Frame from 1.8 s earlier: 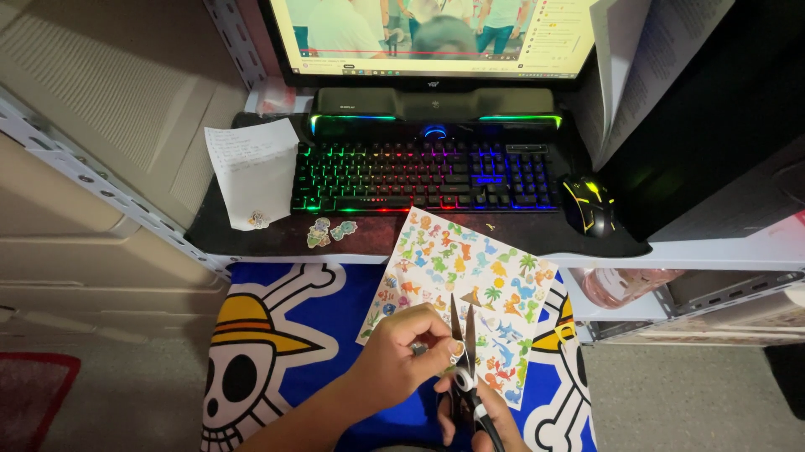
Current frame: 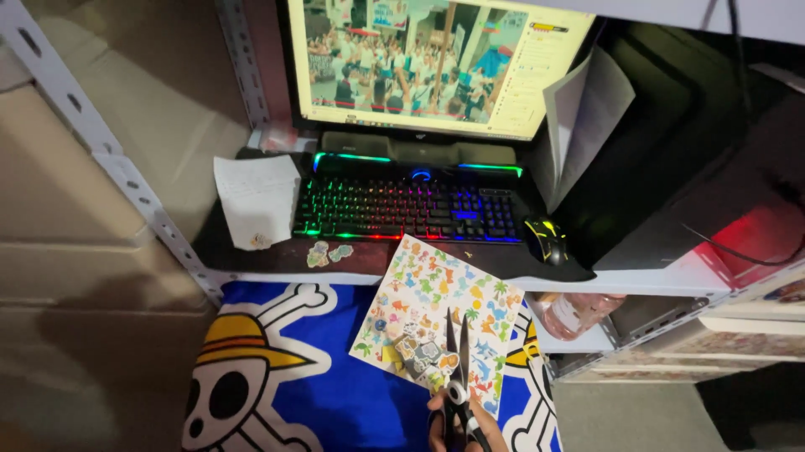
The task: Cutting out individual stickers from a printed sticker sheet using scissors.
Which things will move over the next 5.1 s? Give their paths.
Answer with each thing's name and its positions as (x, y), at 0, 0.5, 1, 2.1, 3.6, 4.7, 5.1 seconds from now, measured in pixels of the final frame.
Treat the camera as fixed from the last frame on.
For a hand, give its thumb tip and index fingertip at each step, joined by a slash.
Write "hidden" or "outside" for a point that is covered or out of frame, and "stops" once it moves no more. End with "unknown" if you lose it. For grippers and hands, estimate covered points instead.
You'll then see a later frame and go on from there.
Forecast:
black and white scissors: (457, 393) (461, 394) (459, 393) (447, 366) (445, 361) (432, 365) (436, 369)
small orange sticker cutout: (448, 363) (452, 363) (450, 363) (443, 338) (440, 334) (422, 341) (426, 343)
right hand: (473, 397)/(427, 403) (476, 438)/(429, 402) (472, 434)/(429, 401) (453, 389)/(414, 389) (463, 396)/(416, 376) (451, 397)/(406, 382) (453, 402)/(408, 383)

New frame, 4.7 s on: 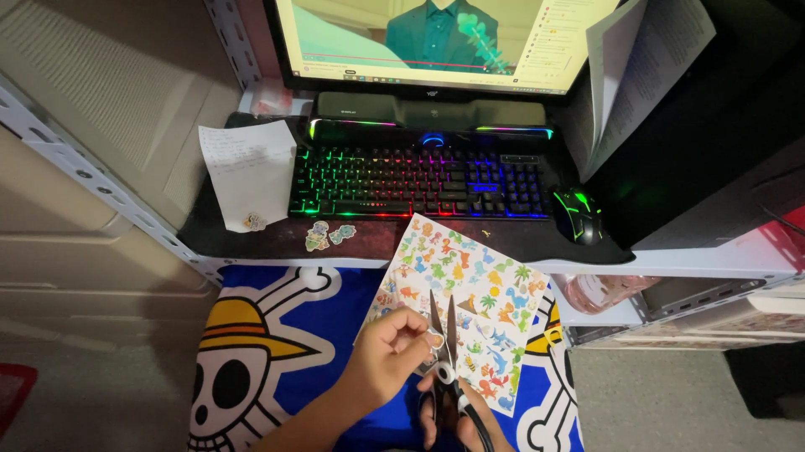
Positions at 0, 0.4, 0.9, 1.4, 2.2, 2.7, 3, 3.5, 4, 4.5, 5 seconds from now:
black and white scissors: (445, 374) (450, 380) (452, 381) (453, 381) (455, 380) (458, 380) (459, 381) stops
small orange sticker cutout: (434, 343) (438, 347) (443, 348) (445, 348) (446, 342) (448, 341) (449, 340) (450, 341) (453, 340) stops
left hand: (435, 341)/(420, 350) (436, 347)/(422, 356) (443, 345)/(426, 356) (442, 345)/(429, 355) (446, 338)/(435, 349) (452, 345)/(434, 361) stops
right hand: (466, 420)/(416, 388) (468, 429)/(418, 390) (473, 427)/(422, 391) (474, 425)/(422, 391) (475, 426)/(425, 393) (477, 425)/(425, 392) (479, 428)/(426, 391) stops

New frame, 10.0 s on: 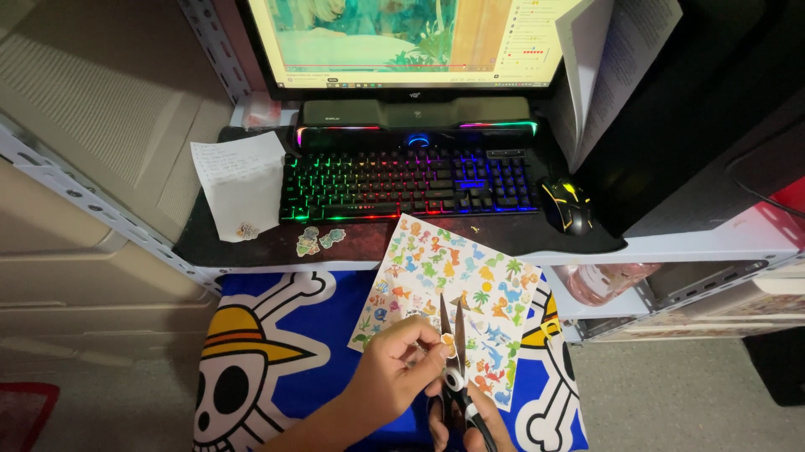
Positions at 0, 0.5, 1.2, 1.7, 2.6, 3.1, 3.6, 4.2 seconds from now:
right hand: (473, 427)/(422, 392) (476, 430)/(425, 394) (471, 431)/(419, 393) (471, 429)/(416, 390) (464, 429)/(417, 418) (459, 428)/(410, 406) (463, 427)/(412, 391) (460, 434)/(412, 389)

